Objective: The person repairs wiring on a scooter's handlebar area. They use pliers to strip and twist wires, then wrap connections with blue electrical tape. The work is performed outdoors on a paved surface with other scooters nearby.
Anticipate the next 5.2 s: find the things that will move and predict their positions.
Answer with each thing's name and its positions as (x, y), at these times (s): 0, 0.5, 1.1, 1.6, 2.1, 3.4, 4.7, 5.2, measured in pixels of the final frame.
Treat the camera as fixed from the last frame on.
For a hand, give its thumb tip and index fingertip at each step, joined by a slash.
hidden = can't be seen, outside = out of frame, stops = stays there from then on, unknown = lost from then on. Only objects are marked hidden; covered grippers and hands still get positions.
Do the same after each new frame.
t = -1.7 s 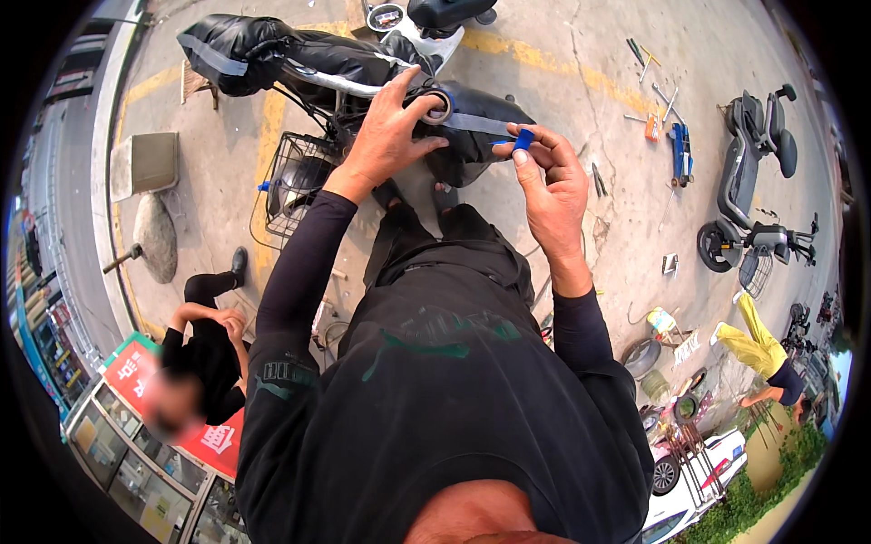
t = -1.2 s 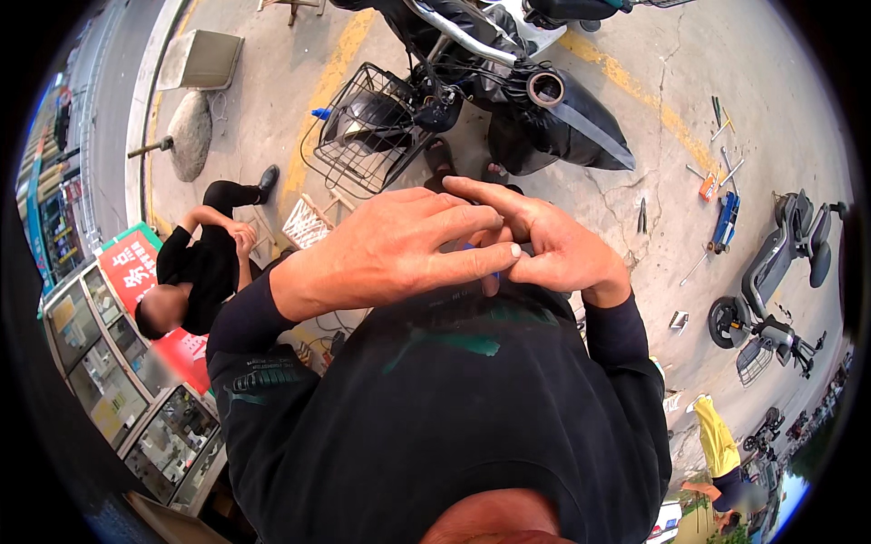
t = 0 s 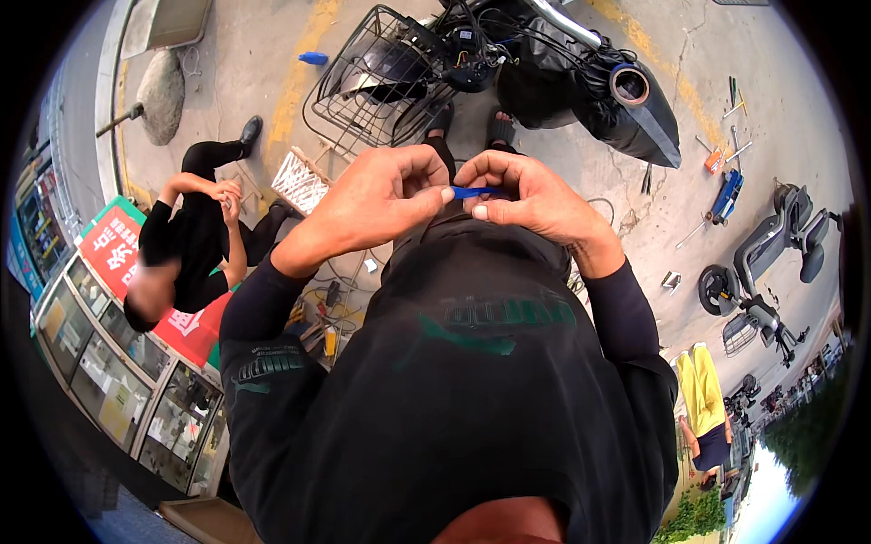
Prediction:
strip of blue tape: (474, 193) (464, 179) (456, 166) (482, 88) (473, 121) (468, 95) (484, 120) (475, 116)
black headlight and ignition unit with wires: (470, 64) (470, 64) (470, 64) (463, 72) (448, 134) (464, 131) (464, 135) (460, 141)
left hand: (445, 199)/(430, 199) (387, 192)/(374, 190) (431, 112)/(436, 101) (449, 71)/(461, 50) (433, 105)/(427, 102) (451, 101)/(455, 97) (452, 105)/(452, 98) (455, 101)/(461, 100)
right hand: (473, 212)/(460, 188) (398, 210)/(395, 157) (459, 172)/(462, 173) (480, 91)/(479, 92) (473, 120)/(466, 123) (470, 98)/(469, 104) (461, 101)/(460, 105) (464, 105)/(463, 108)

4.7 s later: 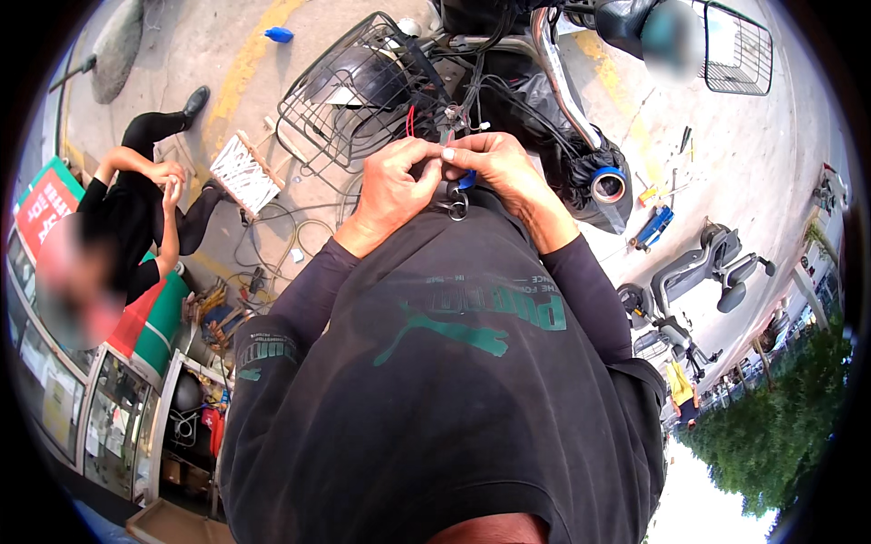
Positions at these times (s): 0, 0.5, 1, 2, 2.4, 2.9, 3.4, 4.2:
strip of blue tape: (465, 178) (455, 167) (445, 158) (442, 157) (440, 157) (439, 156) hidden hidden
black headlight and ignition unit with wires: (446, 194) (437, 192) (428, 191) (420, 187) (417, 189) (419, 189) (423, 190) (437, 191)
left hand: (438, 157)/(439, 149) (438, 147)/(441, 142) (439, 151)/(439, 154) (441, 159)/(437, 159) (436, 159)/(438, 163) (439, 169)/(428, 166) stops

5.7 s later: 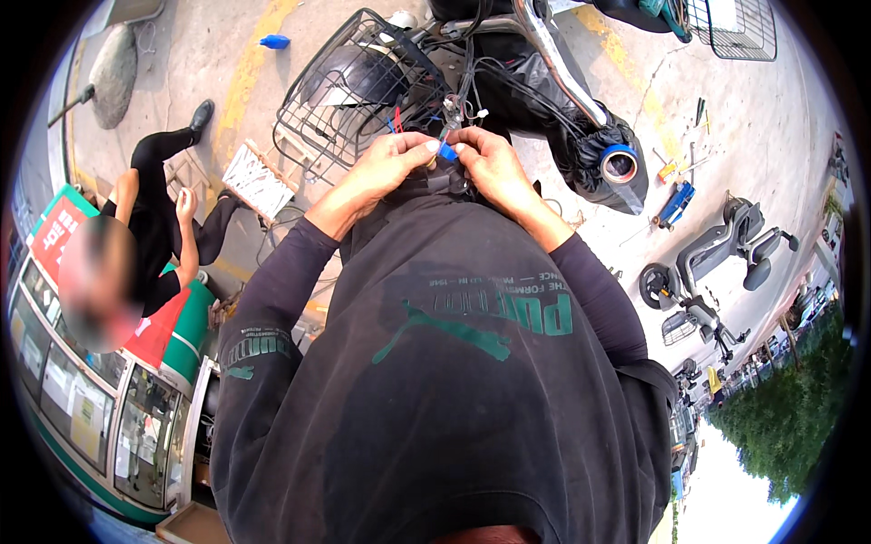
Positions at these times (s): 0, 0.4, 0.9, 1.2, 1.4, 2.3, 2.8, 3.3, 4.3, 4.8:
roll of blue electrical tape: (618, 165) (618, 165) (618, 165) (618, 165) (618, 165) (618, 165) (618, 165) (618, 165) (533, 221) (531, 223)
strip of blue tape: (446, 152) (443, 153) (438, 131) (437, 138) (433, 138) hidden hidden hidden hidden hidden
black headlight and ignition unit with wires: (435, 180) (430, 177) (434, 169) (435, 173) (436, 172) (435, 157) (418, 101) (415, 59) (427, 71) (427, 71)
left hand: (438, 150)/(441, 153) (440, 138)/(449, 152) (445, 144)/(430, 140) (435, 157)/(439, 137) (432, 149)/(430, 136) (432, 140)/(423, 143) (419, 85)/(412, 81) (413, 80)/(422, 64) (533, 259)/(536, 238) (524, 259)/(533, 244)
right hand: (458, 145)/(452, 144) (450, 140)/(441, 153) (456, 135)/(443, 144) (457, 140)/(444, 152) (454, 141)/(444, 150) (452, 131)/(441, 130) (435, 99)/(425, 90) (588, 186)/(610, 175) (577, 241)/(582, 226) (572, 245)/(581, 244)

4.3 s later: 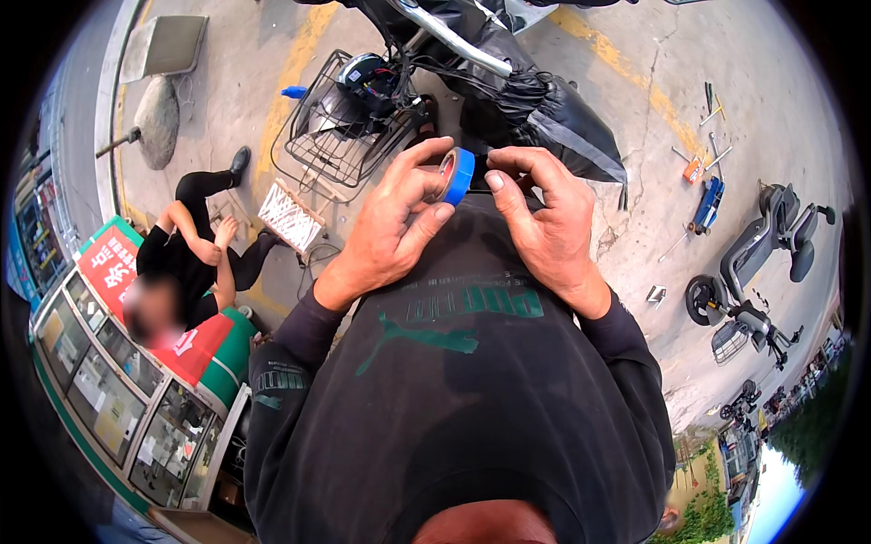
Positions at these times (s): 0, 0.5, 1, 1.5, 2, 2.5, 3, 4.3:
roll of blue electrical tape: (455, 177) (454, 179) (464, 198) (461, 214) (391, 259) (408, 196) (440, 173) (546, 104)
strip of blue tape: hidden hidden hidden hidden (454, 214) hidden hidden (549, 208)
left hand: (451, 208)/(452, 188) (449, 214)/(447, 192) (457, 230)/(457, 208) (451, 241)/(452, 223) (360, 275)/(383, 262) (365, 196)/(394, 184) (446, 202)/(426, 145) (548, 129)/(575, 89)
right hand: (487, 177)/(491, 162) (491, 188)/(493, 179) (497, 206)/(503, 198) (493, 214)/(493, 208) (487, 186)/(488, 188) (455, 210)/(458, 162) (462, 196)/(472, 196) (554, 213)/(558, 167)

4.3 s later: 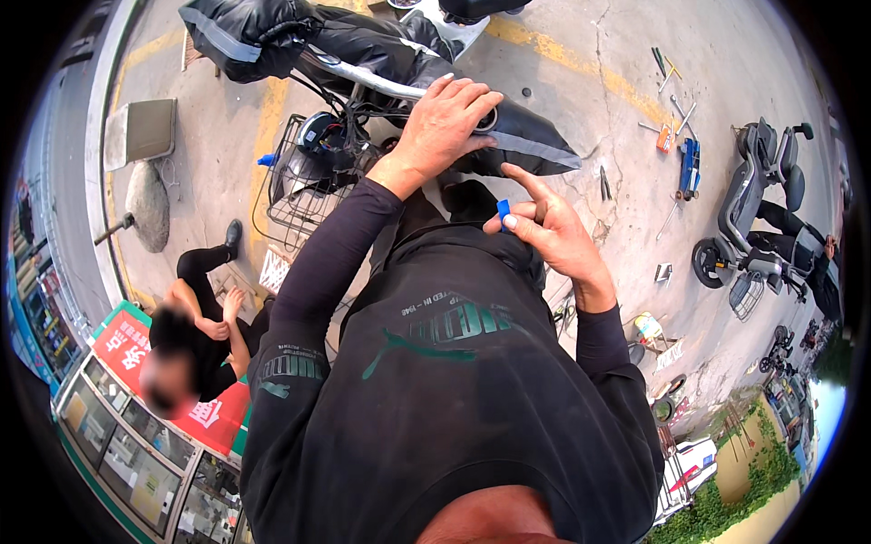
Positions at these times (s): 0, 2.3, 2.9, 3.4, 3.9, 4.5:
strip of blue tape: (504, 214) (352, 175) (353, 183) hidden hidden (374, 174)
black headlight and ignition unit with wires: (324, 139) (335, 138) (341, 147) (339, 150) (335, 158) (371, 195)
left hand: (489, 140)/(500, 94) (338, 159)/(334, 140) (335, 152)/(345, 146) (325, 166)/(329, 160) (331, 172)/(334, 175) (365, 186)/(368, 179)
right hand: (507, 217)/(504, 172) (352, 184)/(359, 181) (354, 189)/(361, 187) (333, 193)/(333, 187) (362, 189)/(359, 183) (377, 174)/(382, 172)

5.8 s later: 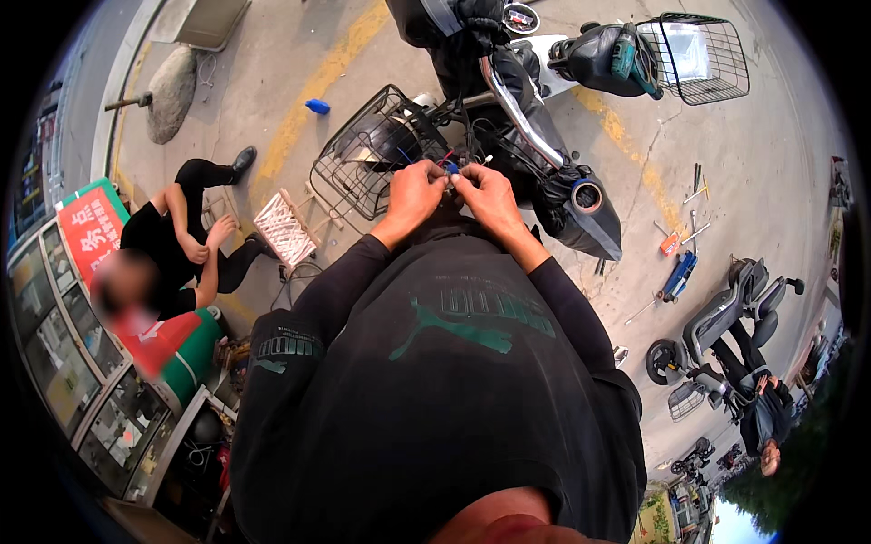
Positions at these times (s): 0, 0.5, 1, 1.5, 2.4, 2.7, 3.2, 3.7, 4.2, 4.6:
strip of blue tape: (450, 169) (459, 174) (459, 188) (450, 196) (472, 213) (472, 212) (458, 197) (454, 196) (457, 191) hidden
black headlight and ignition unit with wires: (438, 194) (450, 204) (452, 211) (457, 220) (455, 218) (456, 218) (454, 218) (451, 217) (446, 213) (452, 217)
left hand: (445, 173)/(439, 171) (441, 193)/(443, 187) (448, 201)/(444, 185) (453, 207)/(448, 191) (451, 208)/(450, 207) (450, 210)/(454, 201) (453, 204)/(458, 198) (450, 197)/(455, 199) (455, 200)/(450, 198) (461, 205)/(445, 202)
right hand: (453, 174)/(457, 176) (461, 183)/(460, 184) (462, 197)/(467, 199) (459, 205)/(459, 203) (454, 204)/(457, 206) (461, 202)/(460, 207) (458, 207)/(461, 203) (460, 202)/(462, 201) stops

